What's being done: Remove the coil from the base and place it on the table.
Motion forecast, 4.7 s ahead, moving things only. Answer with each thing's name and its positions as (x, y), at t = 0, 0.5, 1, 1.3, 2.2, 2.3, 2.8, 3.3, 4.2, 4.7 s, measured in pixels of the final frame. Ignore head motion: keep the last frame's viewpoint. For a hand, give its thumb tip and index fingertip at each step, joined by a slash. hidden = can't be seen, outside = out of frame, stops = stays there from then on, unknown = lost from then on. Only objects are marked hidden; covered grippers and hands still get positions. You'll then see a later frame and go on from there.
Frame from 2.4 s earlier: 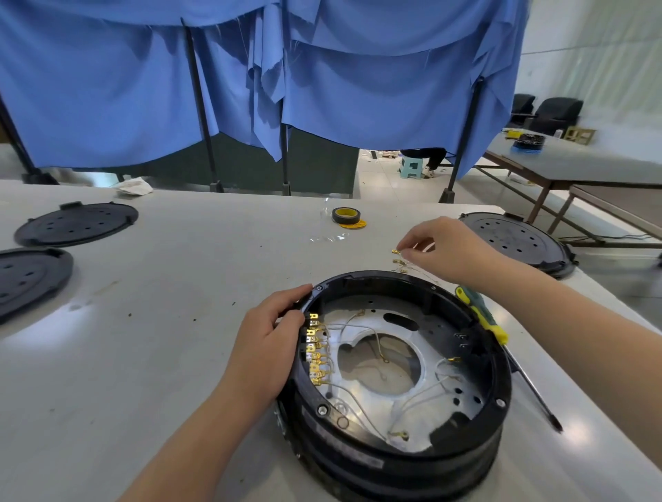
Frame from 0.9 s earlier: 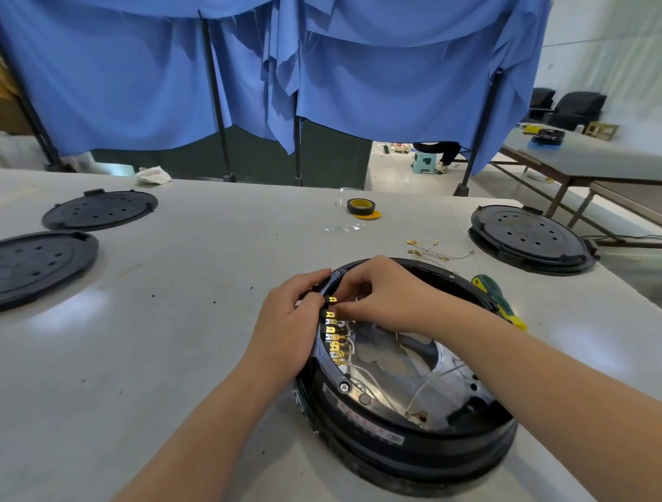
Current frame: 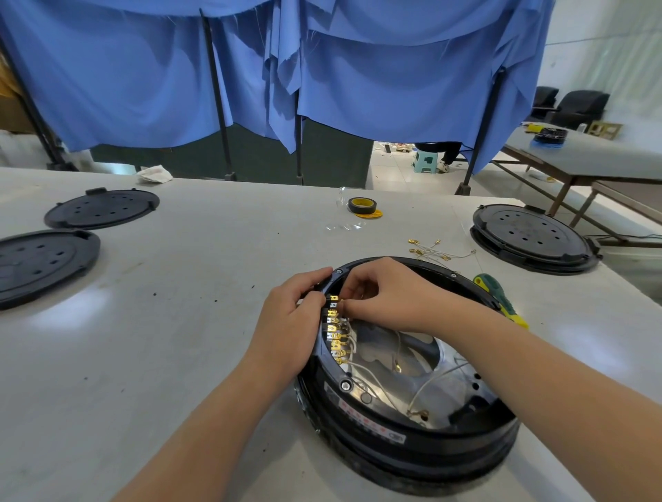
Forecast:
right hand: (336, 305)/(337, 306) (336, 309)/(335, 309) (329, 324)/(330, 328) (329, 323)/(334, 327) (335, 322)/(340, 324) (336, 322)/(339, 323) (342, 325)/(339, 327) (329, 338)/(334, 340) (341, 340)/(350, 341) (338, 342)/(334, 337)

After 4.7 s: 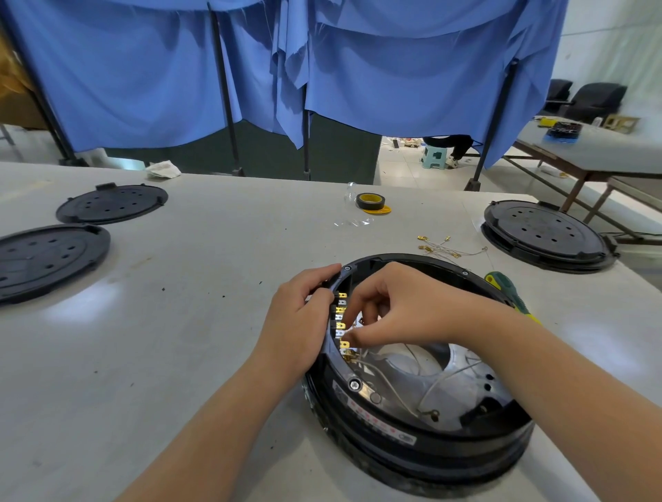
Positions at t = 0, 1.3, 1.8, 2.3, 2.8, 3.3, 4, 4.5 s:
round black appliance base: (419, 373) (421, 372) (422, 372) (423, 371) (423, 366) (427, 354) (422, 369) (419, 371)
thin white wire with brass terminals: (410, 354) hidden hidden (399, 286) (435, 242) (414, 250) hidden hidden
left hand: (322, 289)/(342, 260) (323, 288)/(344, 260) (323, 288)/(344, 260) (326, 288)/(349, 261) (326, 288)/(351, 260) (326, 289)/(355, 264) (326, 290)/(354, 264) (326, 287)/(348, 261)
right hand: (346, 340)/(342, 335) (343, 357)/(355, 363) (348, 354)/(359, 358) (380, 273)/(387, 278) (421, 219)/(426, 223) (413, 255)/(415, 253) (356, 263)/(362, 272) (356, 297)/(347, 297)

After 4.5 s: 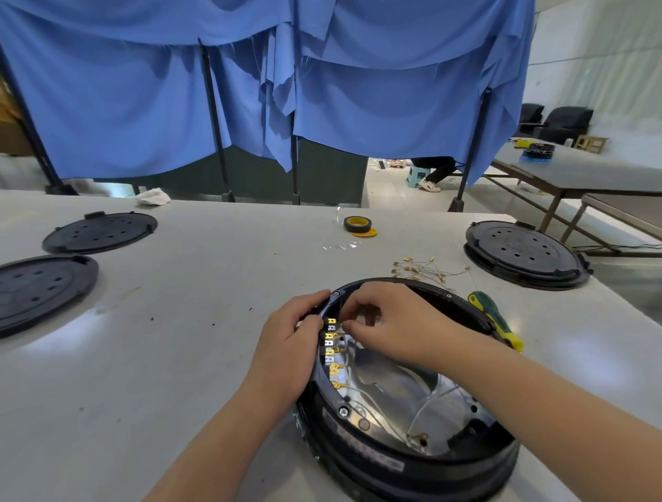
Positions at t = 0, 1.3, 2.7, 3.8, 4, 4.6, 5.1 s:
right hand: (344, 321)/(335, 322) (329, 337)/(336, 341) (336, 367)/(330, 373) (340, 368)/(340, 374) (338, 365)/(334, 367) (331, 388)/(341, 389) (335, 385)/(358, 391)

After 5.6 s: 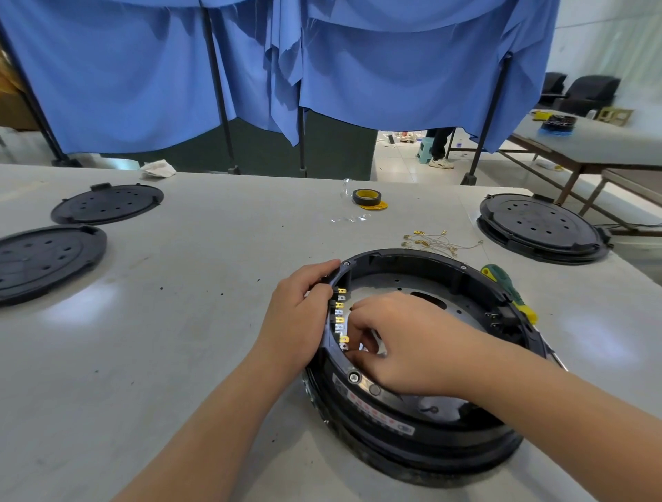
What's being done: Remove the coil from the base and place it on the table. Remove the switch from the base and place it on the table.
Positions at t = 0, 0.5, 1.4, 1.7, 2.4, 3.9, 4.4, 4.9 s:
round black appliance base: (421, 366) (421, 367) (421, 366) (419, 365) (419, 357) (389, 359) (389, 367) (377, 366)
long branched white wire with brass terminals: (420, 404) (421, 403) (375, 343) (365, 317) (444, 188) (447, 244) stops
black power socket: (496, 318) (496, 318) (496, 318) (496, 318) (496, 318) hidden (483, 321) (483, 315)
left hand: (321, 286)/(341, 256) (321, 286)/(341, 256) (322, 284)/(342, 256) (323, 284)/(345, 255) (323, 284)/(347, 258) (297, 288)/(334, 267) (466, 309)/(458, 326) (476, 286)/(465, 333)
right hand: (343, 352)/(366, 356) (351, 356)/(372, 361) (372, 340)/(377, 341) (362, 317)/(370, 320) (401, 110)/(402, 122) (473, 307)/(452, 269) (506, 311)/(472, 266) (505, 294)/(451, 296)

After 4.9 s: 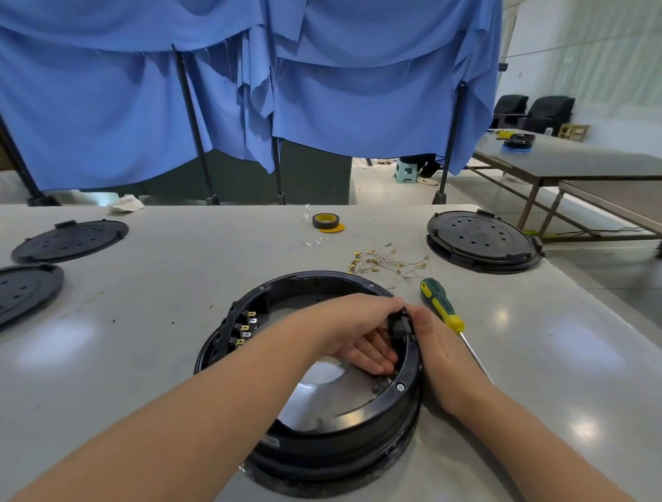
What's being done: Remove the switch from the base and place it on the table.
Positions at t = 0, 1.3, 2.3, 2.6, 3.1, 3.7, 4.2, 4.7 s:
round black appliance base: (312, 381) (311, 380) (311, 379) (311, 379) (317, 377) (336, 382) (362, 367) (364, 361)
black power socket: (399, 325) (397, 308) (410, 248) (400, 273) (388, 280) (388, 280) hidden hidden
left hand: (402, 300)/(394, 344) (384, 298)/(386, 326) (426, 352)/(387, 286) (383, 329)/(366, 282) (242, 290)/(251, 275) (242, 310)/(261, 310) (280, 318)/(268, 316) (298, 325)/(279, 351)
right hand: (417, 305)/(382, 309) (406, 312)/(392, 289) (410, 243)/(411, 245) (390, 280)/(404, 270) (401, 263)/(401, 259) (398, 289)/(381, 282) (382, 270)/(364, 261) (335, 269)/(333, 284)

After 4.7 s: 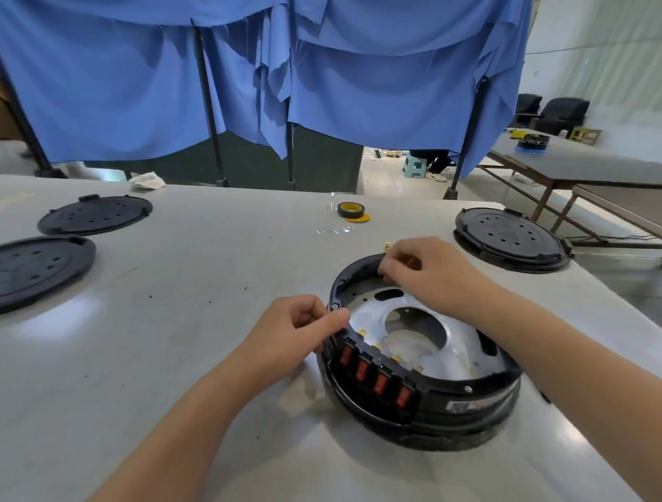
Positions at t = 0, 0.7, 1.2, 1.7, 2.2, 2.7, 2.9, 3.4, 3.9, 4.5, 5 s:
red and black rocker switch: (348, 353) (348, 353) (346, 353) (347, 353) (343, 353) (335, 343) (334, 320) (289, 297) (282, 295) (293, 301) (293, 301)
left hand: (351, 311)/(331, 335) (360, 376)/(331, 354) (358, 375)/(331, 356) (351, 355)/(336, 357) (349, 361)/(333, 357) (329, 343)/(322, 345) (324, 319)/(327, 322) (284, 291)/(284, 285) (299, 285)/(299, 291) (384, 384)/(348, 364) (385, 385)/(349, 371)
right hand: (383, 258)/(379, 272) (325, 303)/(354, 359) (326, 303)/(364, 345) (355, 332)/(356, 345) (357, 339)/(359, 349) (341, 320)/(345, 333) (336, 300)/(344, 322) (356, 324)/(366, 347) (377, 325)/(387, 348) (382, 339)/(399, 363) (375, 335)/(395, 363)

